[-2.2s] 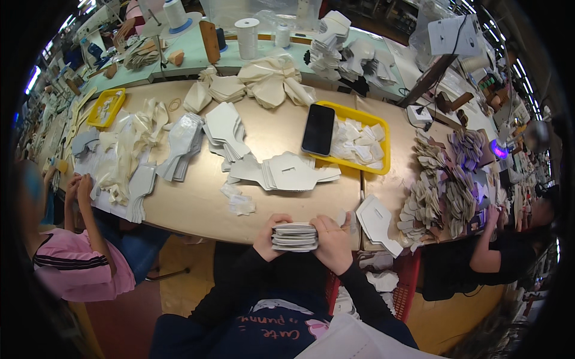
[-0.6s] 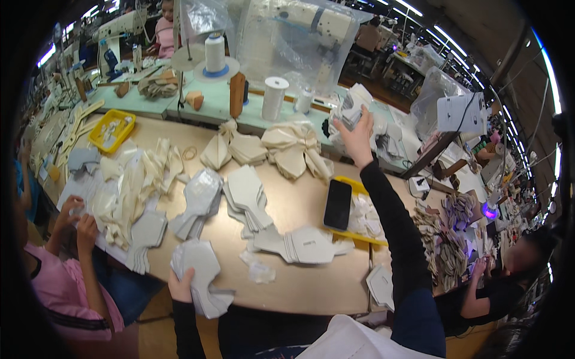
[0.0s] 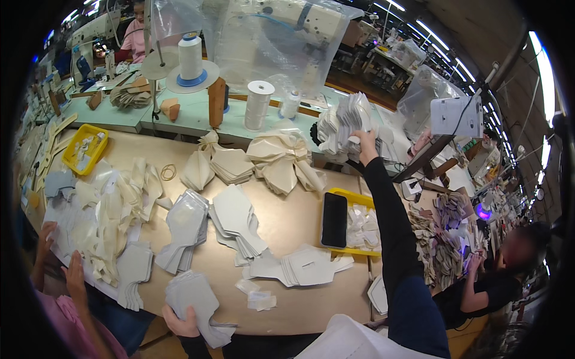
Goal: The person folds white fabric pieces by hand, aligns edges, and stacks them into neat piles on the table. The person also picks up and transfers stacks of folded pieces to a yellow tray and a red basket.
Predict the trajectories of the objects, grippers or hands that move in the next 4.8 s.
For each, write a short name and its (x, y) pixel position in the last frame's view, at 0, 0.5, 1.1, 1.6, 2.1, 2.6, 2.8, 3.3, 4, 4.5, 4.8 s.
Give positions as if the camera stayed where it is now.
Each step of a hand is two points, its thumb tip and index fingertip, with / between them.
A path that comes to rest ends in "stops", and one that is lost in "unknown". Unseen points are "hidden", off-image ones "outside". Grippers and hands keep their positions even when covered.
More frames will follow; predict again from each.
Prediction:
rubber-banded bundle of grey fabric pieces: (351, 120) (360, 128) (369, 188) (328, 291) (330, 302) (329, 300) (330, 299) (305, 307) (273, 352) (265, 357) (273, 350)
left hand: (191, 308)/(169, 299) (183, 306)/(164, 297) (181, 308)/(157, 293) (321, 309)/(301, 267) (317, 329)/(291, 277) (303, 320)/(299, 290) (289, 316)/(302, 299) (284, 310)/(281, 282) (265, 341)/(278, 324) (255, 350)/(282, 346) (271, 339)/(286, 316)
right hand: (352, 132)/(361, 125) (356, 151)/(375, 134) (370, 228)/(385, 189) (350, 317)/(343, 278) (372, 319)/(344, 298) (380, 301)/(348, 301) (380, 290)/(349, 294) (324, 348)/(342, 296) outside outside outside

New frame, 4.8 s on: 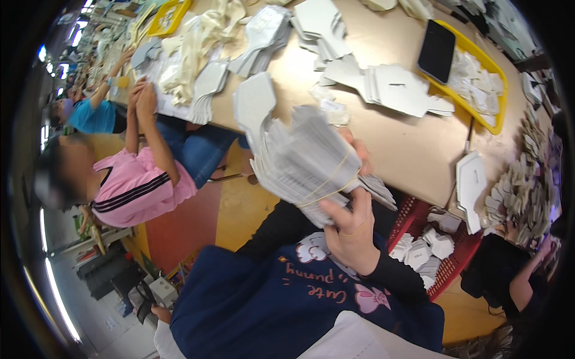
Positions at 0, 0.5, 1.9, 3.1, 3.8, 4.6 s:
rubber-banded bundle of grey fabric pieces: (310, 166) (413, 164) (410, 166) (407, 170) (403, 180) (387, 178)
left hand: (318, 154)/(345, 130) (391, 177)/(389, 125) (381, 175)/(385, 131) (364, 166)/(376, 138) (384, 189)/(381, 135) (372, 178)/(369, 139)
right hand: (323, 217)/(316, 192) (437, 202)/(425, 177) (437, 203)/(422, 182) (429, 201)/(416, 191) (398, 207)/(394, 186) (372, 216)/(396, 182)

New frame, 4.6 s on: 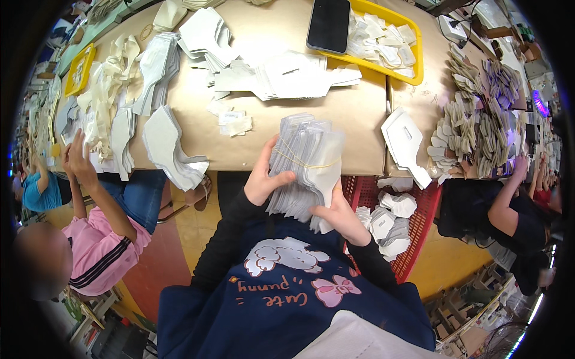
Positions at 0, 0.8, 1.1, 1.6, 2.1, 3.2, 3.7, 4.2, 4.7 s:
rubber-banded bundle of grey fabric pieces: (306, 169) (372, 145) (466, 87) hidden outside outside outside stops
thick stack of glossy-backed grey fabric pieces: (156, 70) (156, 70) (156, 70) (156, 70) (156, 70) (156, 70) (156, 70) (156, 70) (176, 64)
left hand: (293, 173)/(281, 135) (317, 168)/(316, 132) (297, 158)/(298, 153) (304, 160)/(305, 153) (304, 165)/(307, 157) (294, 159)/(297, 154) (301, 162)/(303, 153) (140, 108)/(138, 100) (164, 59)/(160, 69)
right hand: (309, 208)/(324, 166) (352, 188)/(357, 154) (467, 140)/(458, 103) unknown

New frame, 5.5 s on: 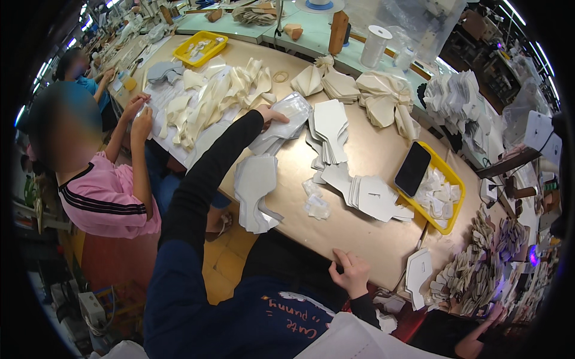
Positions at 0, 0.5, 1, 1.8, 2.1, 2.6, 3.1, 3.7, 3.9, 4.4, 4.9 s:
thick stack of glossy-backed grey fabric pieces: (285, 120) (289, 121) (290, 119) (361, 199) (367, 228) (353, 240) (349, 234) (348, 236) (349, 243) (330, 239) (329, 237)
left hand: (287, 122)/(280, 116) (293, 123)/(282, 121) (294, 122)/(287, 115) (357, 207)/(367, 201) (355, 253)/(372, 240) (347, 268)/(327, 202) (348, 262)/(332, 224) (345, 263)/(332, 225) (347, 273)/(345, 229) (327, 265)/(341, 230) (326, 260)/(336, 240)
right hand: (336, 262)/(336, 251) (336, 262)/(337, 251) (336, 261)/(336, 251) (335, 253)/(365, 214) (363, 243)/(369, 228) (349, 247)/(369, 228) (367, 243)/(372, 223) (372, 245)/(374, 225) (367, 256)/(372, 233) (340, 255)/(365, 231) (353, 253)/(362, 240)

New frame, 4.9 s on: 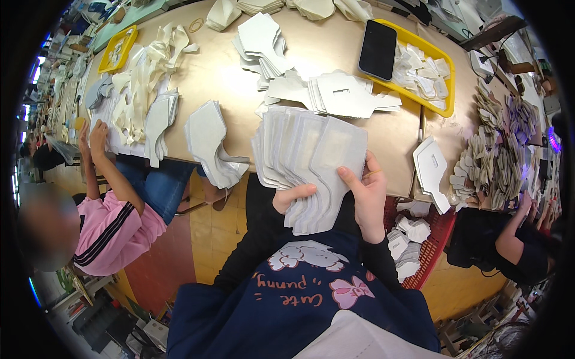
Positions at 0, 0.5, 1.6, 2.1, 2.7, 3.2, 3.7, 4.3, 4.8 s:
thick stack of glossy-backed grey fabric pieces: (306, 160) (289, 161) (295, 166) (295, 161) (277, 158) (303, 162) (296, 161) (320, 178) (321, 179)
grey fabric piece with cream patch: hidden hidden (322, 162) (370, 156) (369, 155) hidden hidden hidden hidden
grey fabric piece with cream patch: hidden hidden hidden hidden hidden (331, 165) (376, 140) stops
left hand: (312, 187)/(319, 159) (286, 189)/(301, 157) (298, 194)/(310, 162) (302, 184)/(318, 152) (272, 177)/(286, 150) (311, 190)/(318, 161) (303, 185)/(309, 167) (331, 207)/(331, 174) (331, 215)/(333, 180)
right hand: (339, 169)/(346, 150) (384, 156)/(399, 138) (325, 182)/(332, 157) (377, 162)/(397, 142) (335, 184)/(331, 157) (336, 182)/(346, 156) (381, 162)/(405, 145) (336, 175)/(367, 140) (361, 153)/(360, 151)

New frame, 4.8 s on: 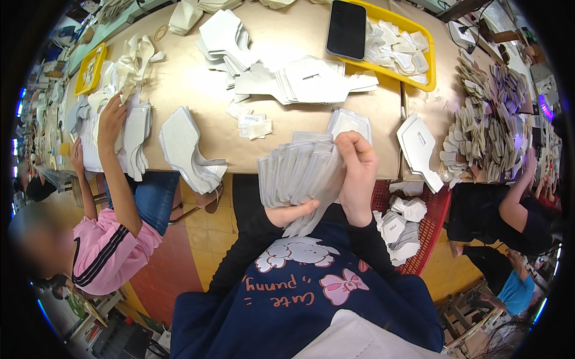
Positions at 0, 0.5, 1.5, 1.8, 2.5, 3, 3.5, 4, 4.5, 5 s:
thick stack of glossy-backed grey fabric pieces: (299, 172) (281, 156) (259, 158) (265, 158) (278, 164) (281, 159) (286, 163) (280, 162) (290, 163) (294, 160)
white fabric piece with label: hidden (352, 154) (388, 157) (394, 158) hidden hidden hidden hidden hidden hidden
grey fabric piece with cream patch: hidden hidden hidden hidden (331, 160) (357, 149) (358, 132) hidden hidden hidden
thin bunch of grey fabric pieces: hidden hidden hidden hidden hidden hidden (328, 162) (353, 153) (369, 132) hidden
plain grey fabric piece: hidden hidden hidden hidden hidden hidden hidden (292, 158) (328, 159) (358, 139)
left hand: (315, 208)/(313, 171) (282, 178)/(292, 161) (266, 180)/(273, 159) (263, 180)/(269, 164) (286, 180)/(293, 155) (286, 178)/(291, 156) (296, 184)/(300, 156) (283, 176)/(291, 153) (299, 173)/(304, 155) (301, 173)/(301, 153)
right hand: (337, 140)/(336, 138) (369, 140)/(366, 131) (378, 140)/(371, 146) (392, 143)/(372, 139) (345, 152)/(337, 138) (376, 144)/(377, 128) (337, 158)/(332, 142) (367, 151)/(366, 135) (340, 160)/(344, 137) (334, 167)/(342, 134)

